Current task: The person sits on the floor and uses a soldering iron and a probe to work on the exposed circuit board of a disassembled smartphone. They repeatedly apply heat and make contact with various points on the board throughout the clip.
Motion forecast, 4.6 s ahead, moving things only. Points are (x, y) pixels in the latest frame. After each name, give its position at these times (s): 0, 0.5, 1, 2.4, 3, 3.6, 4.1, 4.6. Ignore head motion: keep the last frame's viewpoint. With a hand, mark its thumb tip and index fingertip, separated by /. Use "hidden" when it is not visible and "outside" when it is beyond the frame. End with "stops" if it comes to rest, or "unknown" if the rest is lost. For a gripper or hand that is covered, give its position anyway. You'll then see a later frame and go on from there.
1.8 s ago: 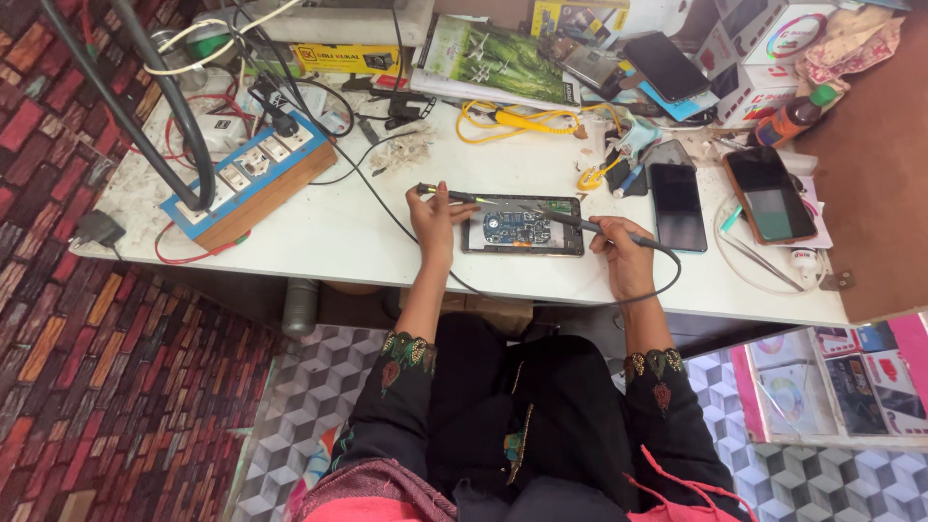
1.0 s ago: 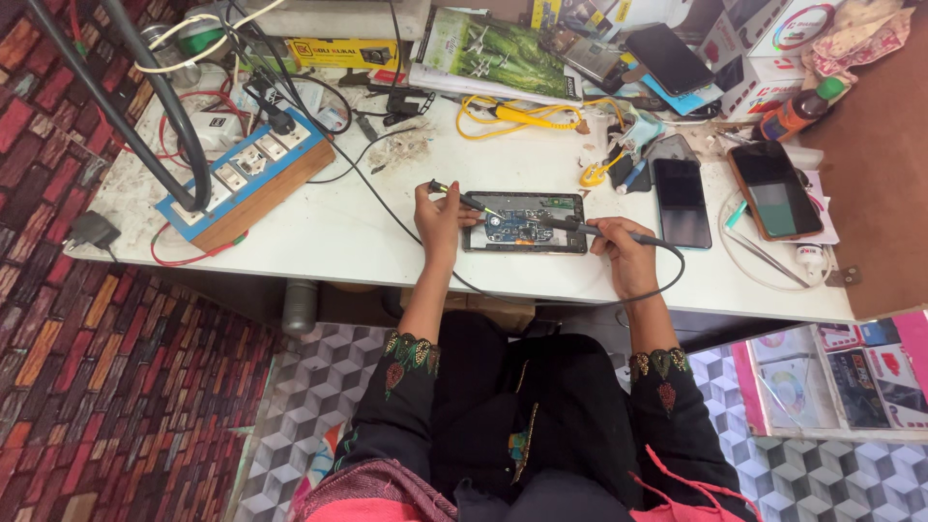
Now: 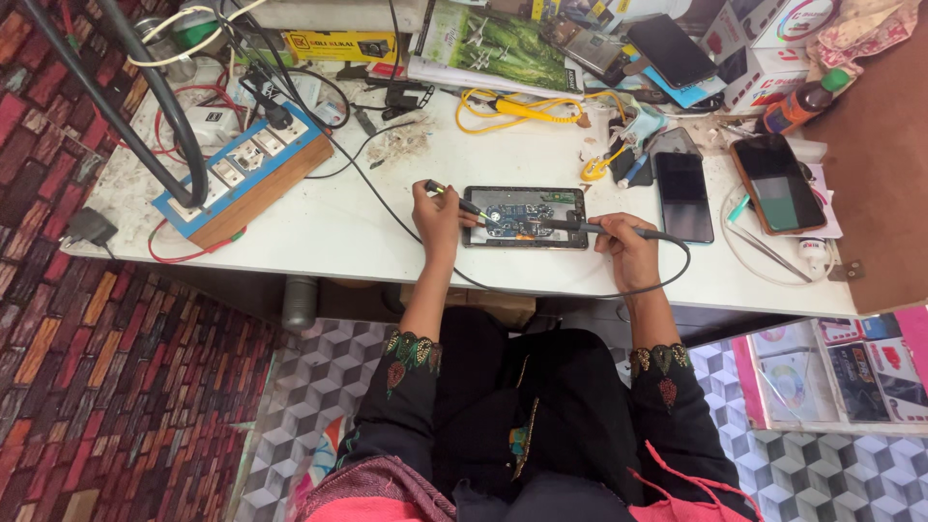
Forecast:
right hand: (607, 222)/(594, 223) (595, 227)/(583, 227) stops

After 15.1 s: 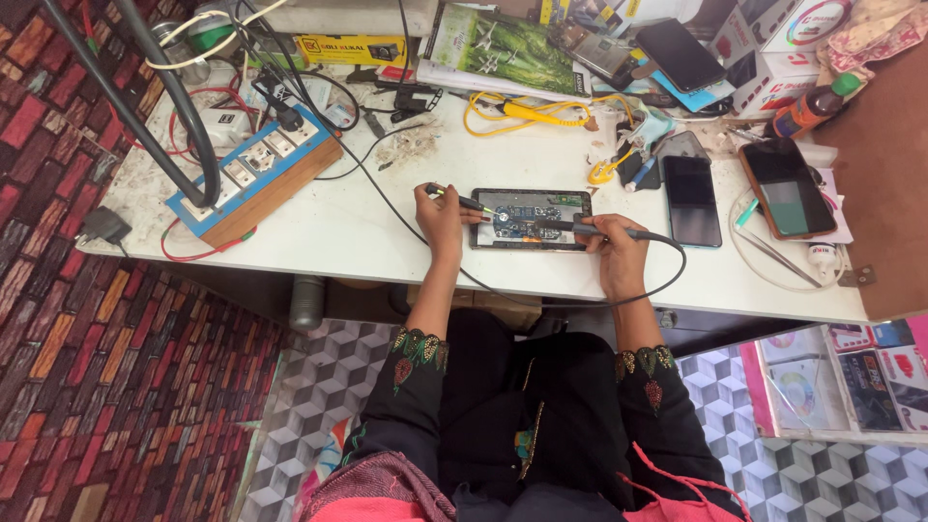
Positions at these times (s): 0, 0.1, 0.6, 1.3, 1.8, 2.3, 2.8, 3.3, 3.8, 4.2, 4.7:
black corded soldering iron: (581, 228) (584, 226) (584, 222) (584, 219) (582, 217) (582, 216) (582, 214) (583, 213) (586, 213) (588, 214) (618, 217)
black and yellow-green probe: (461, 202) (460, 201) (459, 200) (459, 200) (459, 199) (460, 198) (461, 196) (462, 197) (464, 196) (465, 196) (478, 193)
left hand: (453, 186)/(444, 187) (451, 186)/(443, 187) (450, 186)/(442, 185) (451, 185)/(441, 186) (451, 185)/(442, 186) (453, 183)/(443, 182) (454, 181)/(445, 181) (454, 181)/(446, 182) (457, 181)/(448, 182) (456, 180)/(448, 181) (472, 175)/(461, 177)
right hand: (601, 220)/(590, 222) (604, 219)/(593, 220) (603, 215)/(591, 218) (602, 213)/(592, 215) (602, 211)/(590, 213) (602, 211)/(590, 212) (602, 208)/(592, 210) (604, 206)/(593, 209) (605, 206)/(594, 209) (607, 208)/(596, 209) (636, 212)/(622, 213)

